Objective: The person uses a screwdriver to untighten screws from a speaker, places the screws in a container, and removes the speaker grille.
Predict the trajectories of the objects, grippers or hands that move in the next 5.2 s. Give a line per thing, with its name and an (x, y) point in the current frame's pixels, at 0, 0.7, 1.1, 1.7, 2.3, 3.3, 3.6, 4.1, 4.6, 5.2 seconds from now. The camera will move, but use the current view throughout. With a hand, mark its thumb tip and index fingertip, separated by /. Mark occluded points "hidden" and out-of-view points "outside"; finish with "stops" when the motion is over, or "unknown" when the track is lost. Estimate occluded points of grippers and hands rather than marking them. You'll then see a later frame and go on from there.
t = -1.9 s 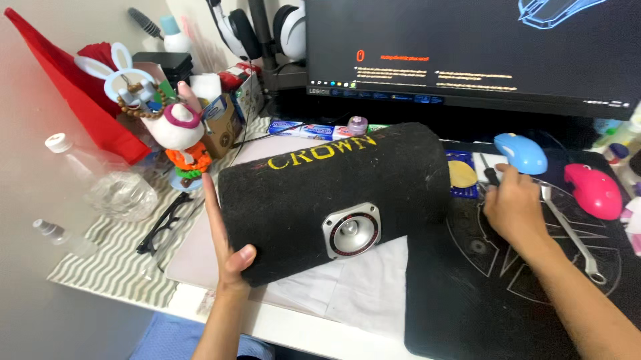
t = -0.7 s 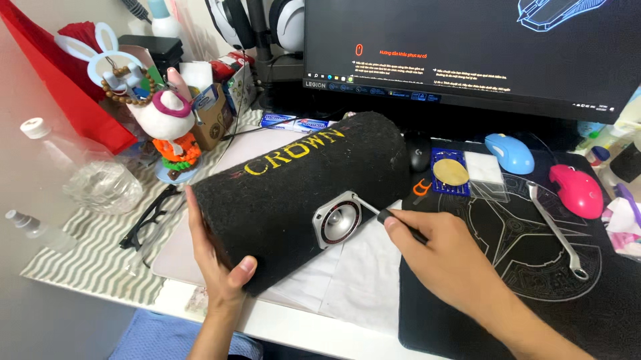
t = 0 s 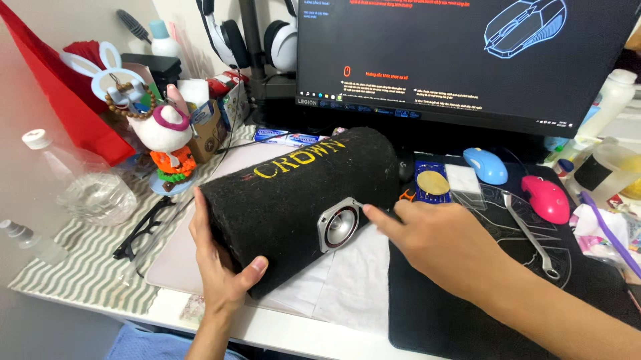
black-handled screwdriver: (386, 213) (378, 202) (374, 201) (380, 201) (372, 202) (371, 203) (378, 207) (393, 214) (367, 220) (364, 240)
small screw: (324, 220) (325, 215) (321, 210) (322, 211) (316, 209) (316, 213) (316, 214) (316, 218) (313, 221) (309, 229)
left hand: (262, 261)/(195, 194) (264, 254)/(196, 188) (262, 249)/(195, 188) (262, 250)/(195, 187) (253, 246)/(193, 185) (253, 252)/(193, 189) (253, 252)/(193, 188) (252, 257)/(193, 191) (251, 261)/(193, 195) (247, 271)/(191, 205)
right hand: (396, 236)/(369, 207) (403, 218)/(372, 206) (390, 213)/(379, 196) (394, 213)/(381, 207) (385, 216)/(374, 204) (373, 216)/(379, 188) (384, 217)/(374, 198) (401, 225)/(387, 206) (351, 212)/(348, 202) (360, 211)/(353, 210)

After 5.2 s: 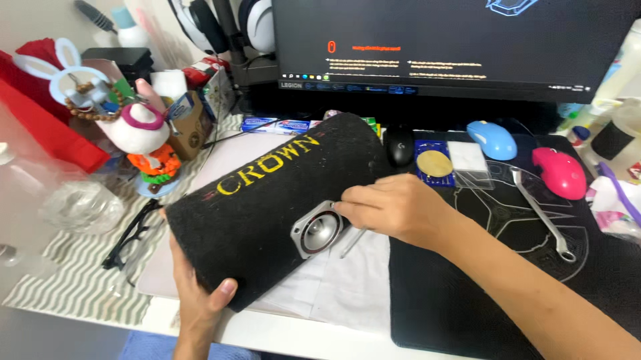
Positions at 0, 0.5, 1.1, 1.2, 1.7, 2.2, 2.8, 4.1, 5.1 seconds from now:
black CROWN speaker: (278, 207) (275, 217) (283, 209) (283, 212) (285, 219) (280, 217) (275, 210) (273, 202) (268, 200)
black-handled screwdriver: (355, 240) (511, 173) (362, 269) (348, 271) (347, 266) (319, 248) (316, 224) (349, 204) (352, 197)
silver speaker grille: (319, 230) (320, 233) (318, 233) (319, 236) (324, 245) (318, 238) (315, 225) (312, 214) (310, 208)
small screw: (296, 229) (299, 233) (300, 232) (300, 234) (310, 242) (297, 241) (296, 224) hidden hidden
left hand: (229, 282)/(166, 213) (236, 284)/(176, 213) (232, 289)/(171, 218) (234, 291)/(174, 218) (247, 295)/(177, 225) (246, 284)/(173, 216) (240, 268)/(170, 216) (230, 257)/(167, 212) (222, 257)/(177, 208)
right hand: (349, 209)/(341, 208) (497, 173)/(499, 176) (353, 281)/(344, 248) (339, 281)/(329, 249) (337, 271)/(339, 281) (317, 258)/(339, 243) (320, 233)/(348, 224) (340, 224)/(335, 207) (351, 205)/(342, 194)

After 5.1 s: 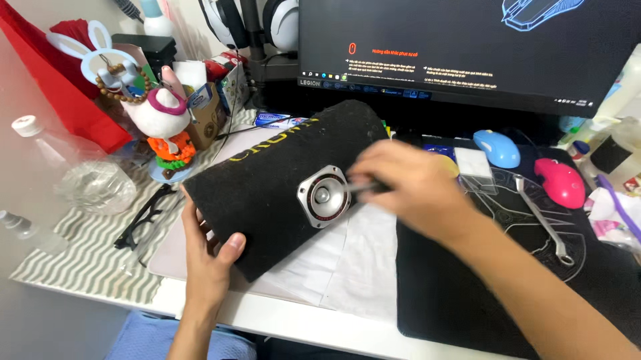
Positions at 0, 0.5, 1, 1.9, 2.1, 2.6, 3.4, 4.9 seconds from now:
black CROWN speaker: (285, 187) (291, 185) (292, 181) (292, 182) (291, 181) (292, 186) (286, 179) (287, 171)
black-handled screwdriver: (369, 186) (496, 175) (399, 212) (363, 200) (363, 199) (359, 204) (351, 191) (348, 182)
silver speaker grille: (324, 197) (324, 194) (320, 188) (321, 190) (320, 188) (320, 194) (314, 180) (313, 173)
small screw: (348, 203) (347, 201) (345, 199) (346, 198) (344, 195) (345, 202) (339, 190) (339, 183)
small screw: (319, 224) (318, 222) (315, 216) (316, 217) (316, 215) (315, 222) (308, 208) (308, 200)
left hand: (240, 237)/(197, 189) (238, 232)/(197, 186) (231, 225)/(194, 180) (233, 226)/(190, 184) (232, 224)/(186, 184) (243, 224)/(196, 184) (227, 206)/(181, 176) (222, 198)/(182, 174)
right hand: (367, 194)/(360, 182) (480, 176)/(492, 182) (395, 217)/(388, 204) (370, 200)/(391, 226) (373, 207)/(393, 219) (389, 212)/(392, 209) (369, 206)/(366, 193) (358, 176)/(383, 176)

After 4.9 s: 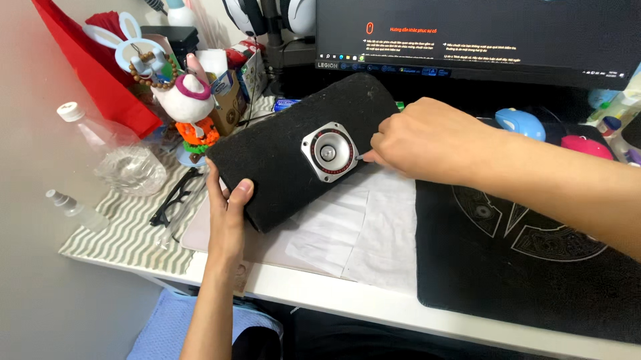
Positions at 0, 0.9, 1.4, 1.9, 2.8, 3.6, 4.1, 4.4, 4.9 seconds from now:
black-handled screwdriver: (365, 157) (361, 155) (375, 154) (374, 154) (499, 138) (363, 177) (349, 171) (340, 170) (327, 175)
small screw: (356, 158) (352, 156) (353, 156) (336, 147) hidden hidden hidden hidden hidden
left hand: (245, 174)/(207, 154) (245, 174)/(208, 156) (243, 173)/(207, 156) (242, 173)/(207, 156) (238, 182)/(227, 156) (237, 181)/(202, 158) stops
right hand: (374, 151)/(399, 150) (371, 156)/(376, 142) (381, 163)/(383, 148) (368, 163)/(366, 149) (482, 143)/(495, 150) (363, 183)/(370, 180) (348, 180)/(346, 165) (345, 172)/(349, 162) (357, 177)/(361, 184)

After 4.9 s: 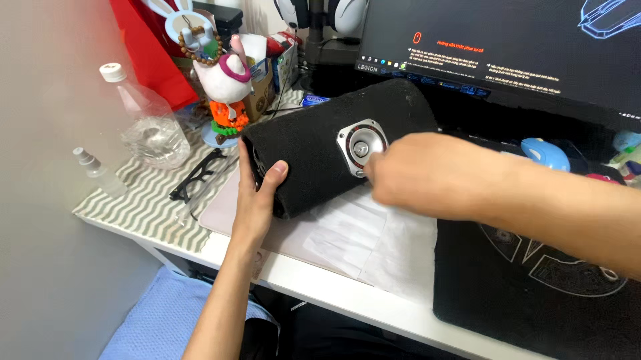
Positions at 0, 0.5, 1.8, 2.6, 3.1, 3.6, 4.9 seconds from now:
black-handled screwdriver: (368, 174) (375, 167) (373, 162) (373, 154) (369, 159) (377, 164) (475, 171)
small screw: (359, 173) (360, 172) (356, 167) (359, 165) (355, 166) (337, 161) hidden
left hand: (283, 157)/(237, 136) (285, 154)/(240, 135) (275, 159)/(240, 139) (281, 150)/(239, 136) (282, 145)/(238, 131) (280, 144)/(237, 131) (271, 158)/(246, 131)
right hand: (399, 180)/(400, 188) (380, 163)/(394, 173) (380, 170)/(382, 162) (381, 157)/(370, 150) (398, 147)/(380, 147) (371, 171)/(367, 155) (463, 178)/(461, 174)

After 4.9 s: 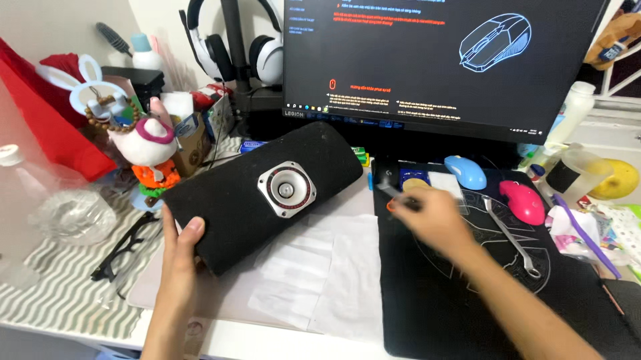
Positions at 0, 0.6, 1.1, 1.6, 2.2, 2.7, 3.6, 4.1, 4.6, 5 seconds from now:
black CROWN speaker: (262, 195) (264, 196) (267, 197) (270, 197) (274, 199) (271, 198) (261, 194) (275, 199) (268, 204) (254, 208)
black-handled screwdriver: (403, 199) (471, 197) (435, 245) hidden hidden hidden hidden (452, 249) stops
silver speaker grille: (286, 189) (287, 191) (287, 196) (288, 202) (297, 210) (299, 202) (287, 192) (296, 200) (298, 208) (319, 193)
right hand: (394, 207)/(392, 203) (451, 200)/(462, 200) (408, 253)/(403, 223) (312, 227)/(268, 179) (319, 225)/(283, 192) (318, 226)/(281, 185) (302, 221)/(270, 172) (364, 181)/(375, 177) (354, 185)/(362, 163) (332, 179)/(334, 160)

